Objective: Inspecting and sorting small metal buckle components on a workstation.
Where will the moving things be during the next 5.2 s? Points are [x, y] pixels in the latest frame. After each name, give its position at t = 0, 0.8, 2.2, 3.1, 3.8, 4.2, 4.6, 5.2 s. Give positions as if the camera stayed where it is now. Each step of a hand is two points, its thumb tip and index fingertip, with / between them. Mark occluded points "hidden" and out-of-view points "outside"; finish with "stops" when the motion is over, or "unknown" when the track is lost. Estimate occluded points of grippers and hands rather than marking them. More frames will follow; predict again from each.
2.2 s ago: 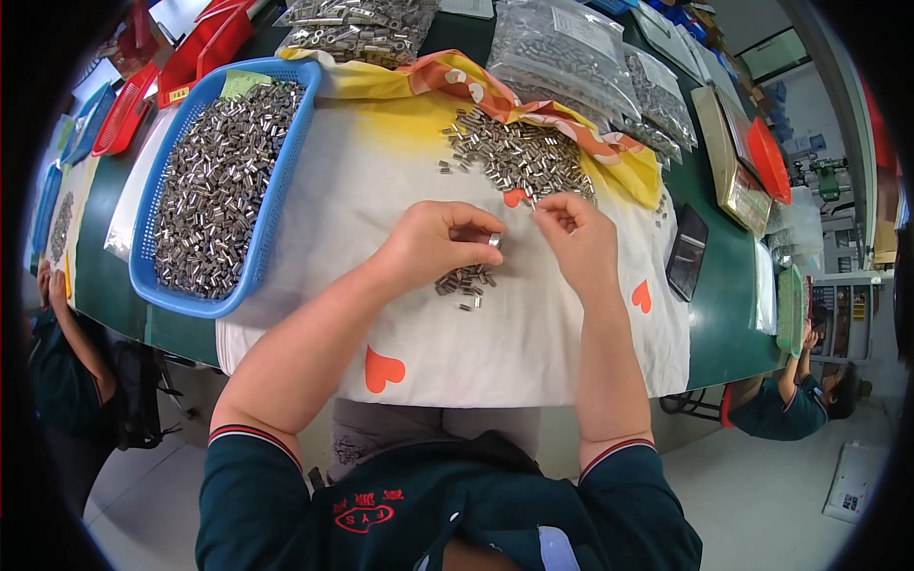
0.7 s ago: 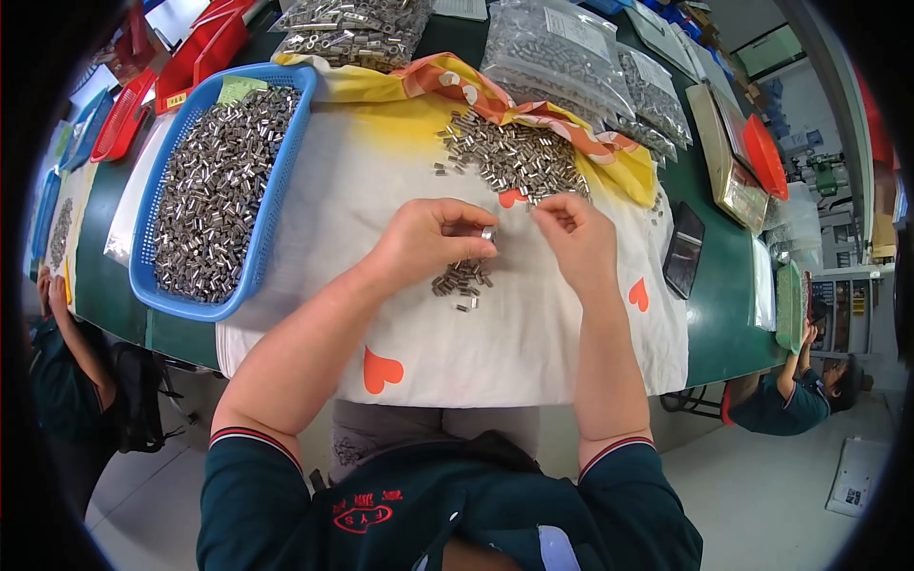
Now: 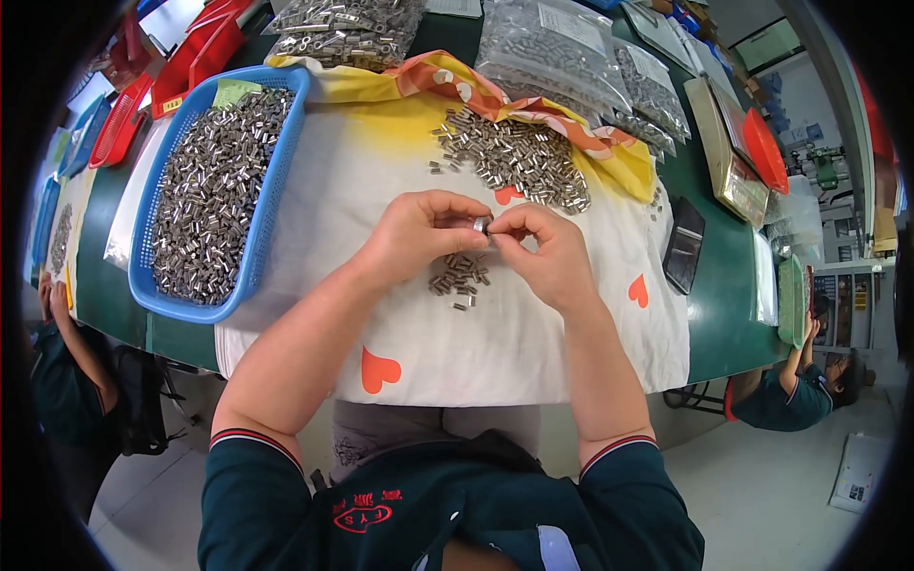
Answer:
round metal ring gauge: [481, 224] [483, 239] [481, 226] [483, 239] [494, 256] [485, 232] [487, 224] [485, 237]
small metal buckle sleeve: hidden hidden hidden hidden [517, 207] [520, 213] [515, 212] [491, 240]
left hand: [479, 238]/[486, 213] [481, 254]/[485, 228] [478, 238]/[484, 210] [480, 252]/[489, 226] [492, 274]/[500, 249] [484, 247]/[492, 221] [483, 239]/[490, 211] [484, 251]/[488, 224]
right hand: [500, 237]/[499, 231] [519, 210]/[523, 187] [505, 235]/[501, 226] [502, 248]/[500, 235] [520, 215]/[523, 203] [526, 215]/[523, 207] [522, 219]/[519, 213] [503, 247]/[503, 240]

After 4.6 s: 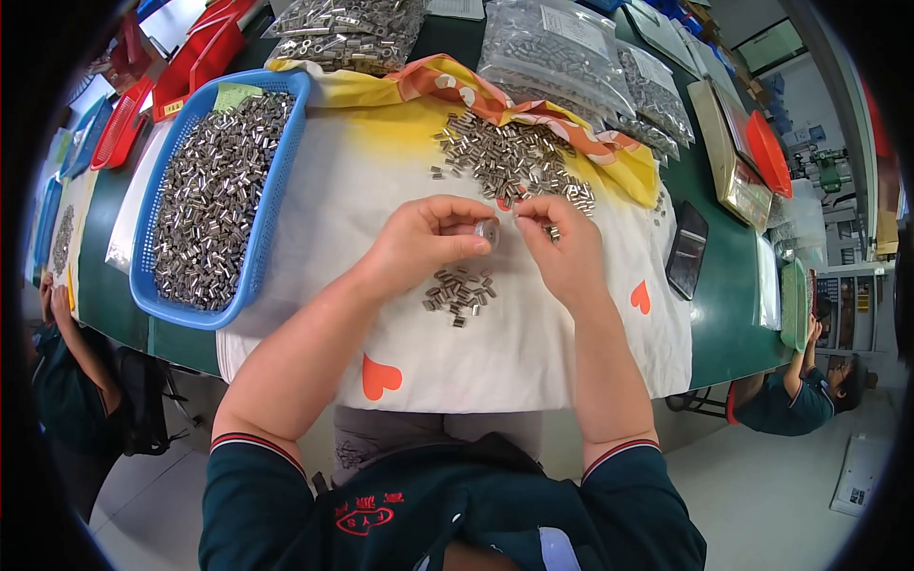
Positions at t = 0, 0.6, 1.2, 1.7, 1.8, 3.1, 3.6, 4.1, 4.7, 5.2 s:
small metal buckle sleeve: [516, 217] [491, 246] hidden hidden hidden hidden hidden hidden hidden hidden
left hand: [484, 245]/[490, 216] [485, 256]/[489, 229] [487, 262]/[494, 236] [485, 258]/[492, 234] [487, 255]/[492, 231] [487, 254]/[491, 230] [491, 262]/[495, 238] [479, 250]/[492, 223] [483, 244]/[490, 215] [485, 251]/[490, 227]
right hand: [523, 224]/[520, 218] [503, 253]/[504, 246] [525, 220]/[528, 212] [515, 216]/[515, 209] [517, 219]/[514, 214] [516, 230]/[524, 222] [507, 243]/[507, 242] [515, 217]/[513, 207] [505, 242]/[503, 233] [523, 232]/[521, 220]

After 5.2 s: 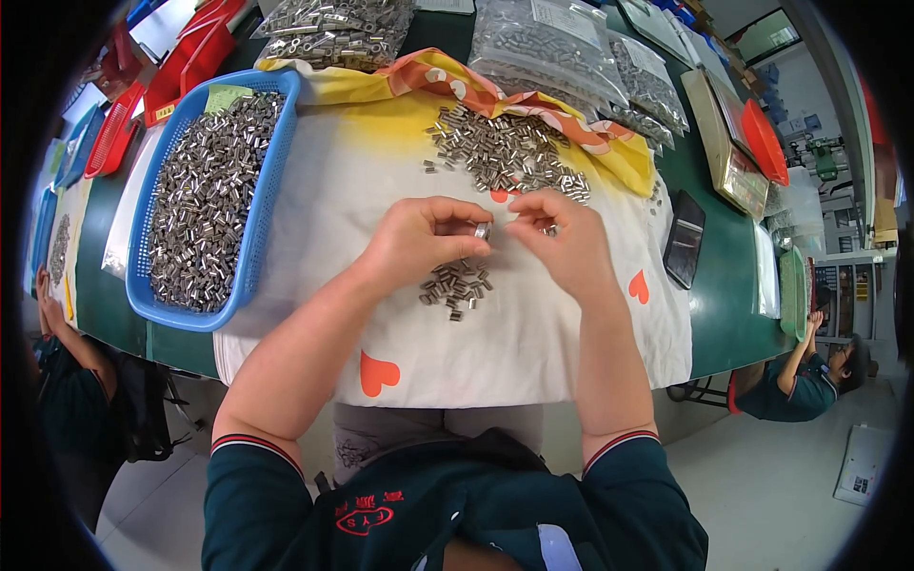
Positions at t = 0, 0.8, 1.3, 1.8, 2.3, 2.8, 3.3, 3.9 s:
small metal buckle sleeve: hidden [518, 217] [502, 233] [492, 236] [489, 237] hidden hidden hidden
small metal buckle sleeve: hidden hidden hidden hidden hidden [522, 205] [517, 208] [488, 226]
right hand: [518, 224]/[516, 212] [532, 222]/[529, 217] [513, 237]/[514, 231] [503, 244]/[502, 238] [501, 245]/[503, 234] [536, 212]/[536, 208] [526, 209]/[524, 209] [502, 233]/[499, 226]

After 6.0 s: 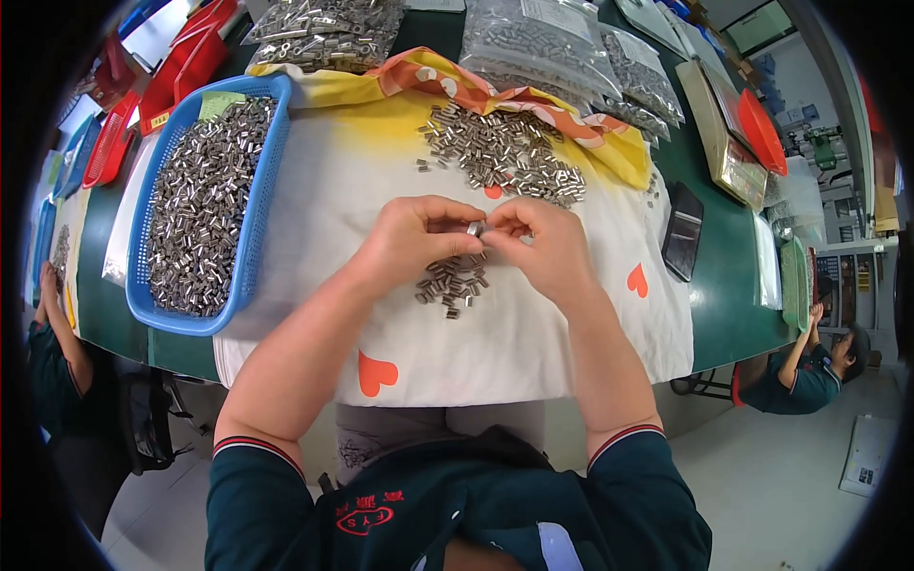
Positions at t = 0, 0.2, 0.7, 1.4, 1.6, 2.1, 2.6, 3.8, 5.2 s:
round metal ring gauge: [474, 230] [478, 240] [483, 239] [475, 228] [476, 229] [480, 240] [486, 255] [489, 279] [467, 223]
left hand: [476, 242]/[479, 219] [479, 253]/[479, 230] [480, 259]/[485, 233] [476, 240]/[477, 216] [476, 242]/[479, 218] [480, 254]/[488, 231] [486, 272]/[489, 242] [487, 298]/[497, 267] [466, 238]/[470, 211]
right hand: [497, 236]/[497, 220] [541, 240]/[544, 222] [518, 216]/[518, 213] [492, 240]/[494, 228] [495, 240]/[495, 233] [488, 246]/[492, 229] [515, 113]/[511, 103] [438, 167]/[447, 151] [487, 235]/[488, 227]

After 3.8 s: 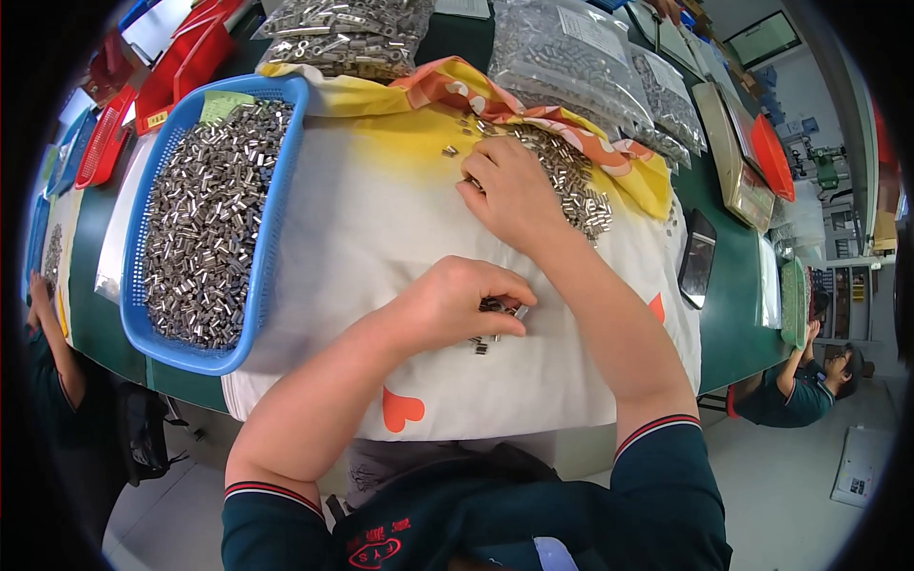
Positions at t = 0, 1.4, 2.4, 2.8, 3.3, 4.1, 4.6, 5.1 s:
round metal ring gauge: [520, 311] [499, 253] [485, 230] [495, 238] [498, 248] [510, 288] [499, 238] [493, 246]
left hand: [518, 332]/[529, 299] [499, 270]/[502, 240] [476, 227]/[486, 209] [493, 254]/[498, 221] [496, 265]/[502, 238] [512, 309]/[512, 279] [494, 251]/[502, 220] [493, 260]/[496, 233]
right hand: [464, 187]/[476, 171] [521, 268]/[523, 260] [508, 192]/[508, 187] [520, 250]/[518, 239] [522, 259]/[523, 251] [497, 177]/[490, 175] [520, 250]/[518, 240] [514, 258]/[513, 248]

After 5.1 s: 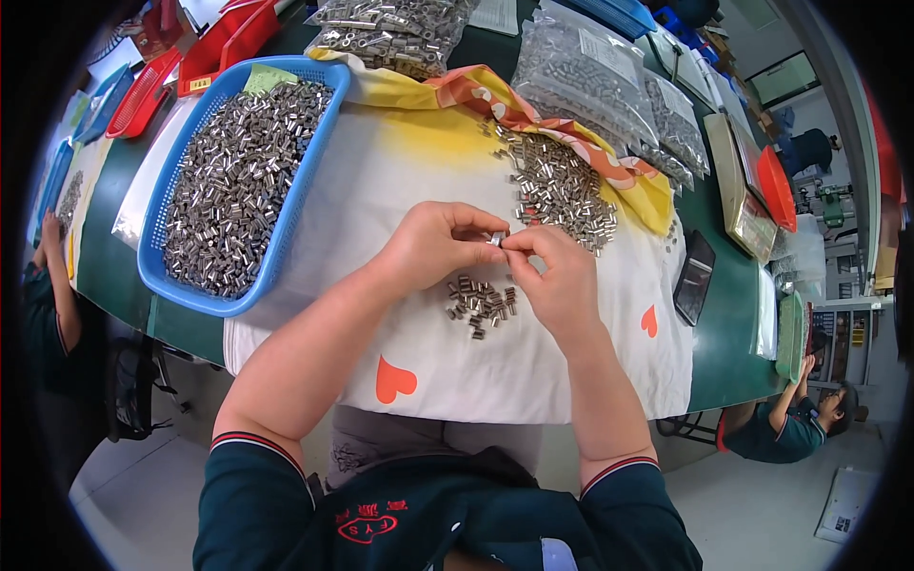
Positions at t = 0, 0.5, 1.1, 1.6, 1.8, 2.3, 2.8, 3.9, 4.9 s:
small metal buckle sleeve: hidden [520, 213] [517, 230] [506, 239] [507, 247] hidden hidden hidden hidden
left hand: [496, 252]/[501, 228] [499, 272]/[507, 245] [499, 246]/[506, 225] [498, 248]/[501, 225] [499, 255]/[504, 234] unknown
right hand: [516, 251]/[516, 241] [524, 228]/[527, 213] [529, 235]/[529, 231] [516, 246]/[517, 237] [520, 252]/[517, 243] [539, 238]/[537, 232] [539, 236]/[536, 230] [534, 228]/[536, 220] [521, 244]/[521, 235]

